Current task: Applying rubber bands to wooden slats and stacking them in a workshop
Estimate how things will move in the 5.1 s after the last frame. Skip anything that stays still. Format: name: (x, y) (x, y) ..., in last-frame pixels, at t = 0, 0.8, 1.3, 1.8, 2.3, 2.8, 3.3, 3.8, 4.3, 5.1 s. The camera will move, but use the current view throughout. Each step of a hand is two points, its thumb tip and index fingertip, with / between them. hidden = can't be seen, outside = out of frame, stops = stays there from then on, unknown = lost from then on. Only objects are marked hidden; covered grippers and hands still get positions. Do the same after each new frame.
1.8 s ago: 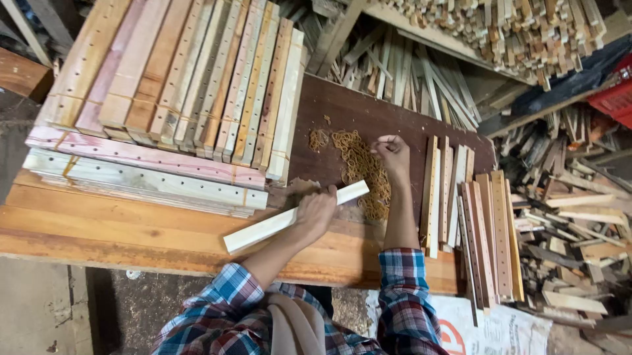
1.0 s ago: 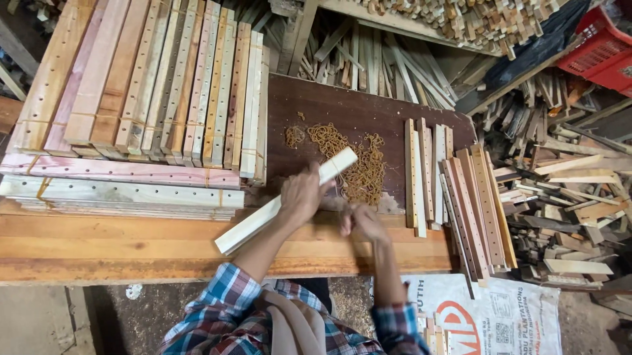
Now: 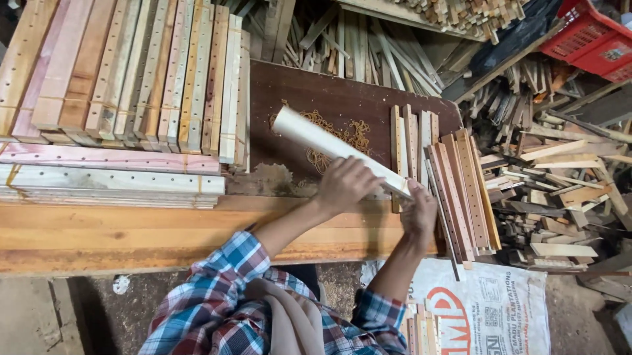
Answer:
pale wooden slat bundle: (344, 154) (323, 113) (337, 150) (323, 162) (315, 160) (310, 158) (309, 158) (311, 161) (310, 161) (341, 186)
left hand: (386, 180)/(370, 176) (332, 145)/(319, 132) (335, 188)/(323, 174) (323, 185)/(318, 162) (338, 154)/(328, 145) (339, 147)/(325, 142) (340, 147)/(326, 144) (340, 149)/(329, 147) (340, 150)/(328, 143) (377, 197)/(374, 176)
right hand: (411, 183)/(408, 179) (327, 178)/(319, 176) (378, 143)/(349, 136) (381, 124)/(381, 112) (351, 108)/(343, 105) (321, 120)/(318, 118) (360, 132)/(359, 129) (376, 112)/(372, 109) (402, 159)/(395, 143) (414, 175)/(398, 164)

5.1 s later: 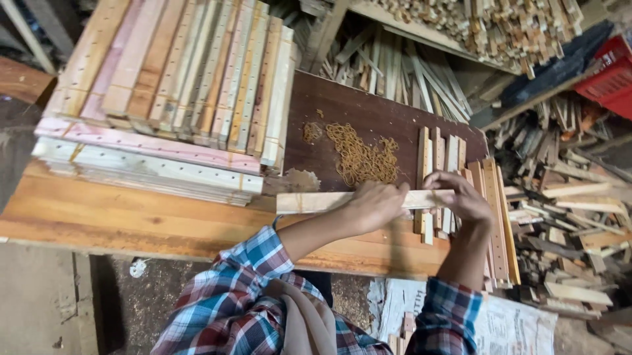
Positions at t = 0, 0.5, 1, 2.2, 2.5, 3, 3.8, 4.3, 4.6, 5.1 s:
pale wooden slat bundle: (365, 201) (337, 122) (272, 84) (270, 79) stops
yellow and cream drilled slat bundle: (425, 179) (425, 179) (425, 179) (425, 179) (425, 179) (442, 173) (444, 187) (356, 179) (352, 177) (352, 174)
left hand: (401, 216)/(400, 195) (356, 150)/(361, 148) (275, 98)/(286, 103) (411, 205)/(406, 199) (414, 208)/(406, 203) (413, 214)/(403, 204) (373, 232)/(379, 217) (350, 196)/(345, 187) (374, 183)/(365, 175) (361, 179)/(360, 169)
right hand: (441, 200)/(425, 187) (365, 167)/(367, 181) (260, 121)/(268, 113) (410, 221)/(419, 216) (411, 222)/(421, 219) (421, 232)/(426, 233) (444, 191)/(441, 179) (401, 167)/(411, 157) (410, 163)/(406, 156) (420, 155)/(405, 151)

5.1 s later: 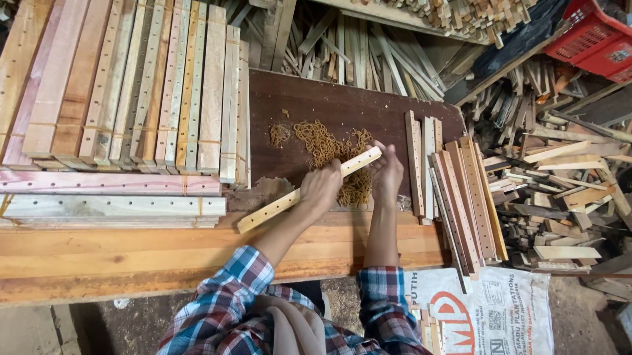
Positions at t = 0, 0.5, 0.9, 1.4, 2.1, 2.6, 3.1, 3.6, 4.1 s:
yellow and cream drilled slat bundle: (310, 189) (299, 188) (297, 185) (299, 186) (295, 184) (306, 195) (336, 187) (339, 146) (331, 154)
left hand: (334, 180)/(333, 168) (318, 177)/(324, 169) (317, 174)/(323, 164) (318, 176)/(322, 162) (326, 170)/(318, 155) (340, 186)/(335, 171) (369, 199)/(372, 186) (339, 129)/(343, 128) (352, 151)/(346, 133)
right hand: (392, 146)/(377, 143) (333, 141)/(334, 139) (340, 139)/(342, 135) (369, 149)/(367, 142) (388, 170)/(363, 203) (375, 152)/(371, 155) (404, 195)/(399, 185) (356, 206)/(349, 202) (388, 129)/(406, 108)

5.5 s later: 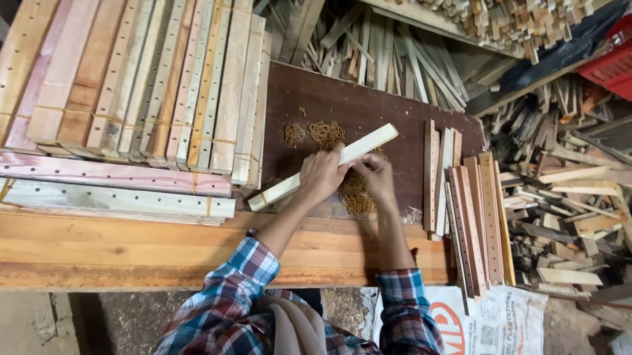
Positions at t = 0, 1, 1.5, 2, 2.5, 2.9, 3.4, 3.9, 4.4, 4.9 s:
yellow and cream drilled slat bundle: (324, 168) (320, 167) (327, 170) (332, 184) (337, 192) (341, 228) (336, 152) (36, 24) (79, 23) (56, 38)
left hand: (348, 168)/(343, 154) (340, 169)/(338, 151) (349, 173)/(345, 157) (365, 183)/(356, 174) (371, 187)/(362, 177) (372, 248)/(375, 224) (346, 183)/(351, 182) (43, 32)/outside (83, 44)/(79, 7) (252, 93)/(259, 55)
right hand: (348, 165)/(351, 160) (352, 169)/(351, 157) (371, 163)/(371, 161) (390, 169)/(386, 172) (430, 200)/(418, 178) (406, 221)/(395, 211) (354, 222)/(352, 200) outside/(33, 86) (31, 88)/(52, 87) (253, 166)/(265, 141)

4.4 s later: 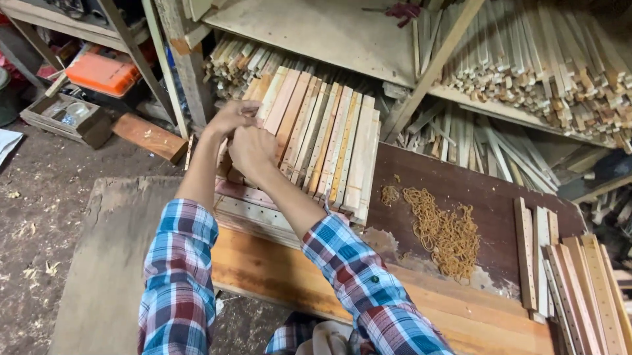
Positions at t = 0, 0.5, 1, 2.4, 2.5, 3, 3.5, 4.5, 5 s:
pinkish wooden slat bundle: (525, 252) (525, 252) (525, 252) (482, 255) (475, 262) (413, 243) (397, 242) (416, 236) (417, 236)
left hand: (260, 125)/(263, 105) (379, 157)/(388, 133) (505, 282)/(501, 272) (457, 295)/(453, 283) (432, 291)/(439, 283) (403, 257)/(400, 256) (434, 249)/(424, 239) (450, 238)/(438, 229) (454, 241)/(440, 231)
right hand: (238, 147)/(244, 148) (374, 206)/(380, 191) (511, 293)/(529, 290) (487, 280)/(483, 274) (501, 267)/(496, 255) (481, 233)/(480, 225) (476, 232)/(464, 224) (409, 192)/(405, 188) (405, 195)/(406, 189)

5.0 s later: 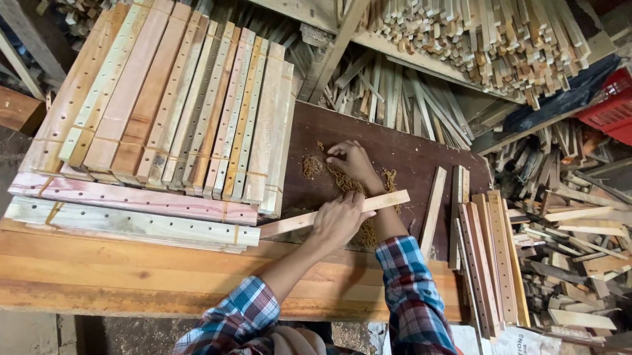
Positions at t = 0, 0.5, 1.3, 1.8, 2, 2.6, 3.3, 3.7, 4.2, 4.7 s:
pinkish wooden slat bundle: (334, 214) (334, 213) (325, 215) (323, 217) (325, 217) (323, 215) (323, 217) (327, 220) (329, 222) (337, 232)
left hand: (372, 216)/(359, 204) (371, 215)/(359, 205) (363, 221)/(354, 209) (360, 221)/(350, 209) (362, 226)/(353, 208) (353, 221)/(351, 206) (352, 221)/(351, 208) (366, 230)/(357, 211) (370, 224)/(361, 217) (376, 248)/(373, 234)
right hand: (328, 162)/(329, 154) (328, 166)/(330, 161) (397, 198)/(395, 195) (384, 197)/(377, 196) (362, 201)/(365, 189) (350, 235)/(354, 228) (378, 214)/(375, 216) (402, 216)/(391, 213) (391, 254)/(379, 276) (407, 233)/(404, 229)

